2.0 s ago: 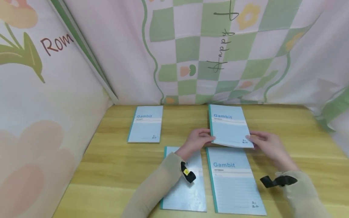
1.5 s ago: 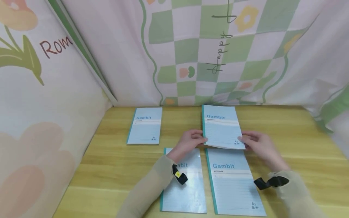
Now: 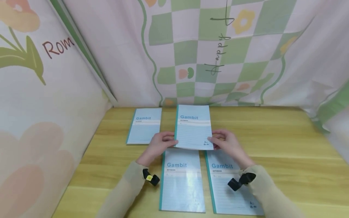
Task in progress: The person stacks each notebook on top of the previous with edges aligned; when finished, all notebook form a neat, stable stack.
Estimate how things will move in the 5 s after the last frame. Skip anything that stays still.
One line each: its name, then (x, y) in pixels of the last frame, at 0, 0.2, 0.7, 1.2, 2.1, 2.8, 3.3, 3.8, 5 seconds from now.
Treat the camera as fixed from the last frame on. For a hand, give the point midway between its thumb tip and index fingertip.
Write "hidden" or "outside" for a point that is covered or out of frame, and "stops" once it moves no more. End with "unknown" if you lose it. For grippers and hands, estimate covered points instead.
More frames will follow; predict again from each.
light blue Gambit notebook: (194, 127) (190, 126) (180, 126) (169, 126) (151, 120) (145, 124) stops
left hand: (183, 137) (180, 138) (170, 137) (160, 138) (141, 132) (136, 133) (136, 133) (136, 134) (148, 129)
right hand: (217, 135) (214, 135) (202, 134) (191, 133) (173, 130) (165, 133) (165, 132) (165, 133) (180, 125)

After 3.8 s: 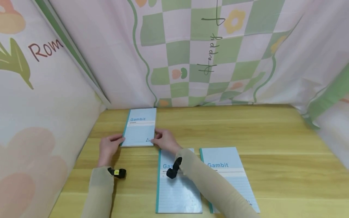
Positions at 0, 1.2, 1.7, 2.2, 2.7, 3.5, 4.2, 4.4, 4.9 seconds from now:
left hand: (130, 136) (143, 131) (157, 146) (166, 157) (167, 159) (167, 158) (168, 158) (167, 158) (166, 154)
right hand: (160, 134) (175, 126) (196, 135) (204, 151) (204, 160) stops

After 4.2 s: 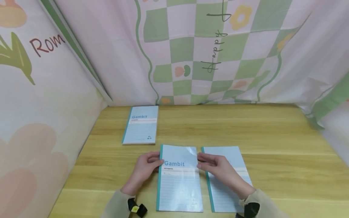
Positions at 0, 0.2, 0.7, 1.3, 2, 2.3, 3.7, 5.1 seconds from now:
light blue Gambit notebook: (180, 177) (180, 177) (179, 172) (180, 165) (181, 152) (181, 145) (159, 131) (140, 120)
left hand: (170, 156) (169, 156) (168, 152) (167, 149) (169, 150) (170, 151) (149, 143) (130, 129)
right hand: (206, 158) (206, 158) (205, 158) (205, 164) (207, 153) (206, 147) (182, 139) (160, 130)

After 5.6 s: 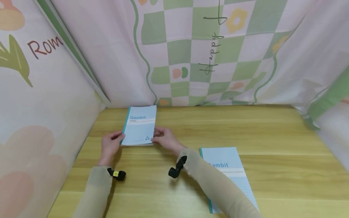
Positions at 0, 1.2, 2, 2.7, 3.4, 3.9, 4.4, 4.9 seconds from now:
left hand: (130, 132) (130, 133) (132, 125) (157, 140) (192, 160) (205, 168) (211, 170) (208, 166)
right hand: (159, 133) (160, 134) (170, 122) (209, 134) (236, 143) (249, 151) (248, 157) (248, 157)

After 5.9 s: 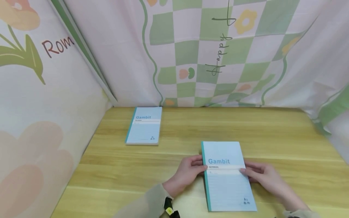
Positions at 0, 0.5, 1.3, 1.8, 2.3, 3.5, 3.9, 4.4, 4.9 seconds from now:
light blue Gambit notebook: (227, 175) (218, 169) (201, 155) (189, 148) (175, 135) (149, 124) (145, 120) (145, 124) (145, 125)
left hand: (215, 162) (205, 156) (190, 152) (179, 144) (165, 132) (140, 123) (136, 121) (137, 124) (137, 124)
right hand: (249, 166) (242, 163) (224, 149) (213, 143) (198, 133) (171, 132) (166, 127) (165, 132) (166, 132)

